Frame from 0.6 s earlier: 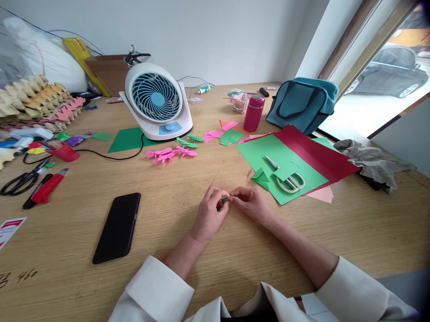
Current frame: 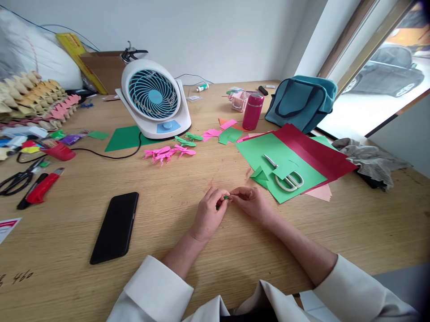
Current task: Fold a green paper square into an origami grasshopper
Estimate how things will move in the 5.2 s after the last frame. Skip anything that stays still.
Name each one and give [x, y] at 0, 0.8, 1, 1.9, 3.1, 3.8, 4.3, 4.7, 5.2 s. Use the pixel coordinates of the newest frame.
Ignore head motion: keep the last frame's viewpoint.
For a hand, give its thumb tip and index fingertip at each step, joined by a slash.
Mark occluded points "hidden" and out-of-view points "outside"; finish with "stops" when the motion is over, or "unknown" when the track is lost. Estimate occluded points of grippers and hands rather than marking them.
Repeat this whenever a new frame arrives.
left hand: [225, 199]/[230, 199] [225, 200]/[230, 197] [224, 200]/[229, 193] [220, 197]/[225, 194] [227, 197]/[224, 198] [224, 200]/[229, 199] [229, 198]/[222, 178] [227, 195]/[221, 180] [224, 194]/[221, 186]

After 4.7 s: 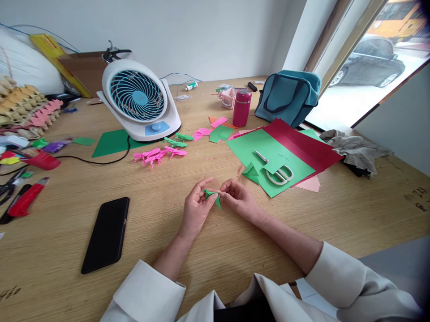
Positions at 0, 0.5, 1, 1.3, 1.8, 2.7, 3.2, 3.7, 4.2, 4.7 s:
green paper origami: [213, 196] [210, 196] [220, 196] [222, 195] [223, 198] [219, 195] [214, 187] [217, 192] stops
left hand: [218, 194]/[212, 179] [214, 192]/[212, 185] [215, 194]/[215, 195] [215, 195]/[216, 198] [215, 197]/[216, 201] [213, 194]/[213, 198] [212, 190]/[209, 192] [215, 194]/[213, 199] [212, 192]/[210, 197] [210, 191]/[209, 196]
right hand: [219, 192]/[222, 193] [216, 201]/[218, 202] [225, 193]/[224, 194] [222, 196]/[221, 197] [223, 198]/[221, 199] [224, 189]/[228, 196] [221, 191]/[220, 192] [219, 199]/[227, 203] stops

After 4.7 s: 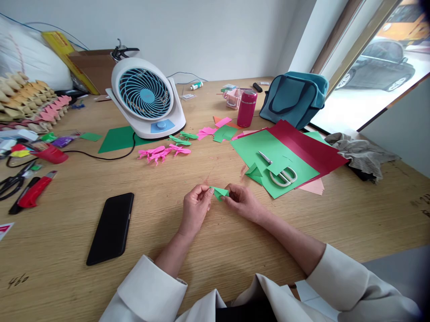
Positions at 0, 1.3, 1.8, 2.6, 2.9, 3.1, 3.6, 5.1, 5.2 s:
left hand: [214, 190]/[213, 195] [220, 196]/[213, 202] [223, 198]/[220, 197] [218, 197]/[215, 188] [222, 196]/[221, 187] [222, 197]/[223, 191] [221, 199]/[224, 201] [220, 197]/[219, 206] [221, 198]/[220, 207]
right hand: [222, 199]/[229, 202] [224, 191]/[229, 196] [227, 187]/[230, 196] [222, 200]/[223, 193] [228, 191]/[228, 192] [227, 189]/[229, 191] [226, 190]/[230, 190] [228, 188]/[234, 193] [230, 187]/[234, 190]

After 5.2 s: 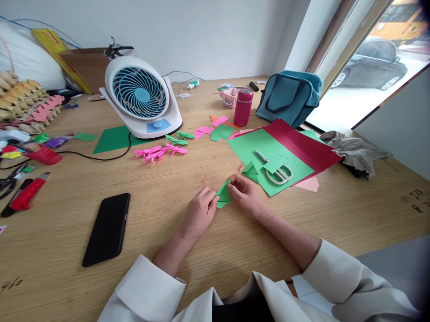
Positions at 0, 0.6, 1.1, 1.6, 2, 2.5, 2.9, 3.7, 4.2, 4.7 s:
green paper origami: [224, 194] [214, 209] [214, 210] [214, 210] [214, 210] [212, 211] [211, 214] [217, 197] [219, 189] [218, 191]
left hand: [217, 196]/[216, 206] [217, 191]/[222, 197] [219, 194]/[220, 207] [222, 196]/[225, 207] [223, 197]/[224, 209] [221, 196]/[223, 205] [219, 196]/[222, 203] [219, 195]/[223, 199] [218, 192]/[218, 186] [219, 194]/[220, 190]
right hand: [226, 185]/[230, 188] [220, 195]/[221, 199] [221, 195]/[223, 197] [221, 193]/[223, 197] [221, 192]/[224, 198] [222, 191]/[223, 198] [221, 192]/[222, 197] [220, 192]/[224, 197] [229, 185]/[230, 189] [226, 193]/[226, 195]

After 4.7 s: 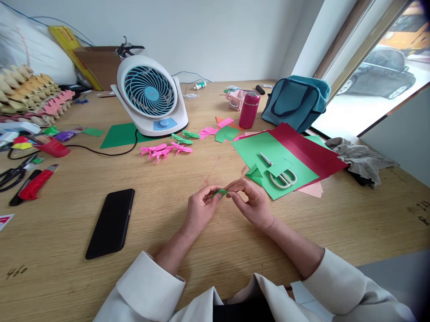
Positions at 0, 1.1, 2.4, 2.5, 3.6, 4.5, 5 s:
green paper origami: [222, 191] [223, 195] [223, 196] [223, 196] [224, 199] [212, 180] [210, 182]
left hand: [223, 194]/[224, 190] [226, 200]/[221, 193] [220, 194]/[222, 195] [219, 194]/[223, 195] [220, 198]/[225, 195] [213, 186]/[208, 186] [213, 187]/[206, 188]

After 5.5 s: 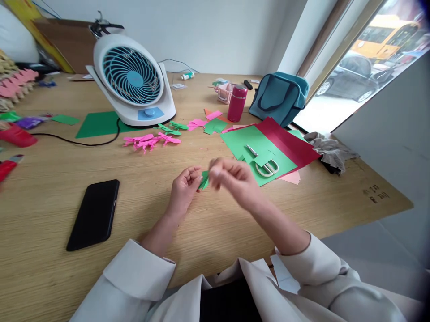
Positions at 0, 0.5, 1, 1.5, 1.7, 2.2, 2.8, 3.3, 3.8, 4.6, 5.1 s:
green paper origami: [204, 180] [210, 182] [212, 183] [213, 185] [215, 184] [215, 184] [216, 183] [209, 174] [206, 182] [207, 183] [202, 181]
left hand: [203, 176]/[200, 169] [205, 179]/[206, 179] [205, 180]/[205, 184] [210, 182]/[207, 188] [211, 184]/[208, 189] [213, 185]/[211, 190] [213, 189]/[212, 194] [210, 181]/[209, 187] [205, 177]/[202, 184] [208, 178]/[203, 185] [203, 174]/[197, 182]
right hand: [212, 172]/[213, 186] [205, 175]/[210, 178] [207, 175]/[212, 179] [206, 178]/[211, 180] [207, 177]/[213, 180] [206, 180]/[210, 181] [208, 177]/[214, 181] [206, 178]/[210, 183] [204, 187]/[215, 189] [199, 190]/[215, 192] [202, 191]/[215, 193]

